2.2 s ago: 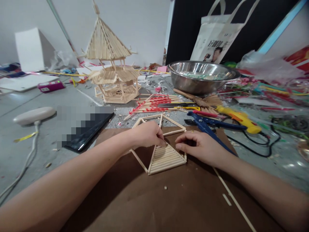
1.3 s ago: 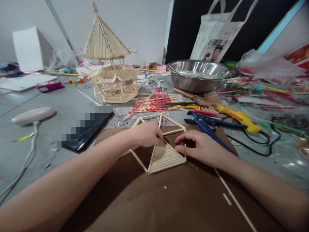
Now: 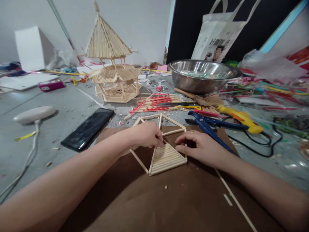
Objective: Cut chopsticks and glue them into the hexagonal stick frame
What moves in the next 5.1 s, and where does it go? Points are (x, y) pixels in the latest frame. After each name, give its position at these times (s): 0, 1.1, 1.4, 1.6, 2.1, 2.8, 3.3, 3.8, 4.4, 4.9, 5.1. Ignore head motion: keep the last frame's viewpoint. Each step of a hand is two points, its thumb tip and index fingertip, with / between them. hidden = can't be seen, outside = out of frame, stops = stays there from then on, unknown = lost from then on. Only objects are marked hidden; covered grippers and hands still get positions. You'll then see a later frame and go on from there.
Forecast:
left hand: (163, 146)/(160, 148) (164, 146)/(161, 150) (164, 147)/(162, 151) (164, 145)/(160, 150) (161, 146)/(162, 150) (161, 146)/(161, 151) (161, 147)/(161, 151) (163, 146)/(163, 150) (163, 137)/(162, 140) (159, 116)/(152, 125) (154, 111)/(149, 118)
right hand: (178, 147)/(177, 145) (177, 147)/(176, 145) (177, 146)/(176, 145) (177, 147)/(177, 146) (177, 147)/(177, 146) (177, 146)/(177, 146) (177, 147)/(176, 146) (177, 146)/(176, 146) (179, 145)/(178, 149) (187, 131)/(182, 132) (191, 127)/(186, 127)

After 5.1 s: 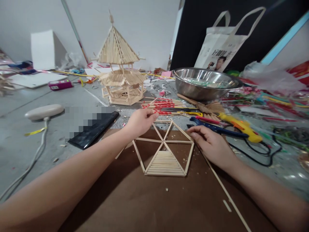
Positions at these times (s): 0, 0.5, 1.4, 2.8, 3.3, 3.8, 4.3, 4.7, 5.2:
long wooden chopstick: (225, 189) (225, 189) (227, 171) (189, 146) (182, 150) stops
left hand: (158, 115)/(153, 122) (155, 119)/(154, 120) (159, 117)/(159, 119) (170, 137)/(165, 143) (165, 142)/(165, 147) (166, 145)/(166, 148) (166, 149)/(166, 151) (168, 150)/(166, 152) (169, 150)/(166, 153)
right hand: (192, 133)/(188, 132) (199, 134)/(197, 134) (205, 149)/(209, 152) (187, 148)/(181, 146) (183, 151)/(177, 150) stops

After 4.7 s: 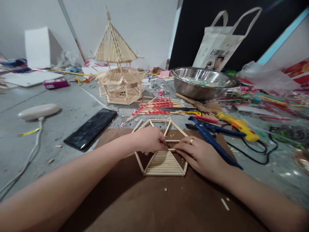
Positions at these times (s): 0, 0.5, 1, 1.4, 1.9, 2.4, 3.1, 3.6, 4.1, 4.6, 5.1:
long wooden chopstick: (181, 150) (181, 150) (187, 148) (187, 142) (182, 111) (178, 100) (201, 107) (205, 110) (190, 103) (192, 93) (206, 108)
blue pipe cutter: (206, 131) (206, 131) (206, 131) (206, 131) (209, 130) (212, 115) (235, 109) (239, 111) (247, 110) (196, 126) (187, 132)
left hand: (166, 150)/(164, 152) (168, 150)/(164, 152) (169, 148)/(165, 149) (172, 141)/(168, 148) (165, 121)/(163, 128) (165, 115)/(164, 122) (177, 126)/(175, 134) (179, 130)/(178, 137) (175, 121)/(173, 127) (170, 115)/(168, 124) (174, 126)/(171, 134)
right hand: (180, 151)/(173, 150) (180, 151)/(173, 150) (181, 150)/(176, 149) (187, 147)/(182, 144) (208, 135)/(219, 139) (214, 125)/(219, 121) (222, 127)/(214, 122) (223, 132)/(200, 120) (220, 127)/(212, 126) (199, 138)/(196, 117) (193, 144)/(189, 122)

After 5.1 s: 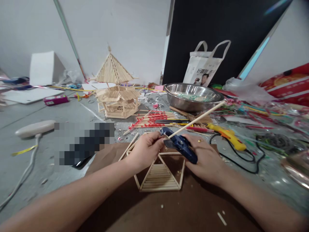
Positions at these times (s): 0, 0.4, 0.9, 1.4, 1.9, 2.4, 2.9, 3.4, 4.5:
long wooden chopstick: (194, 121) (197, 124) (196, 124) (197, 125) (196, 124) (193, 122) (186, 122) (186, 128) (186, 128)
blue pipe cutter: (180, 144) (180, 145) (179, 145) (179, 146) (179, 146) (178, 146) (178, 146) (188, 134) (186, 136)
short cut chopstick piece: hidden hidden hidden hidden hidden hidden hidden (161, 137) (162, 163)
left hand: (166, 139)/(164, 147) (166, 142)/(165, 151) (165, 143)/(165, 151) (167, 142)/(166, 150) (167, 142)/(165, 152) (167, 143)/(166, 150) (167, 142)/(164, 151) (163, 139)/(163, 140) (163, 164)/(161, 164)
right hand: (186, 156)/(181, 135) (187, 157)/(181, 137) (186, 157)/(180, 138) (187, 158)/(180, 142) (187, 158)/(180, 144) (188, 159)/(181, 146) (188, 158)/(182, 151) (188, 143)/(192, 133) (189, 145)/(192, 132)

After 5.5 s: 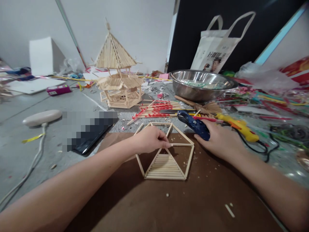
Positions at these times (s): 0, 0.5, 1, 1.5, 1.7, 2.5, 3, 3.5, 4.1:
blue pipe cutter: (195, 124) (188, 135) (188, 137) (187, 137) (188, 138) (187, 138) (186, 138) (185, 137) (195, 125)
short cut chopstick piece: (170, 145) (172, 132) (172, 134) (171, 134) (171, 134) hidden hidden hidden (172, 130)
left hand: (170, 145)/(168, 147) (175, 134)/(176, 137) (177, 133)/(179, 135) (176, 134)/(178, 138) (176, 133)/(177, 138) (175, 135)/(175, 140) (175, 134)/(172, 142) (173, 133)/(171, 141) (174, 136)/(173, 138)
right hand: (197, 134)/(200, 120) (193, 146)/(189, 125) (192, 147)/(188, 129) (192, 147)/(187, 130) (191, 147)/(187, 130) (192, 147)/(188, 132) (193, 147)/(188, 134) (196, 149)/(190, 138) (198, 135)/(199, 125)

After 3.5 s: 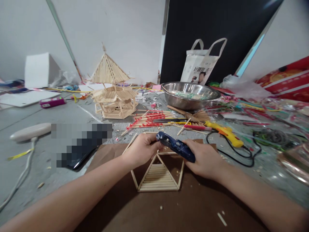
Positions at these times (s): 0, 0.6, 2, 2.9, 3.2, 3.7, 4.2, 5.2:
blue pipe cutter: (176, 146) (185, 134) (180, 139) (180, 143) (179, 146) (189, 129) (195, 132) (183, 142)
short cut chopstick piece: hidden (163, 139) (159, 161) (163, 141) (163, 144) (161, 137) (163, 142) (167, 138)
left hand: (164, 143)/(162, 150) (165, 145)/(164, 147) (158, 162)/(158, 163) (166, 143)/(164, 147) (167, 142)/(167, 145) (164, 139)/(161, 144) (164, 144)/(165, 146) (167, 142)/(164, 144)
right hand: (187, 157)/(181, 147) (188, 143)/(189, 133) (183, 147)/(184, 136) (185, 152)/(181, 135) (182, 154)/(179, 138) (200, 139)/(197, 121) (204, 137)/(198, 121) (187, 151)/(180, 132)

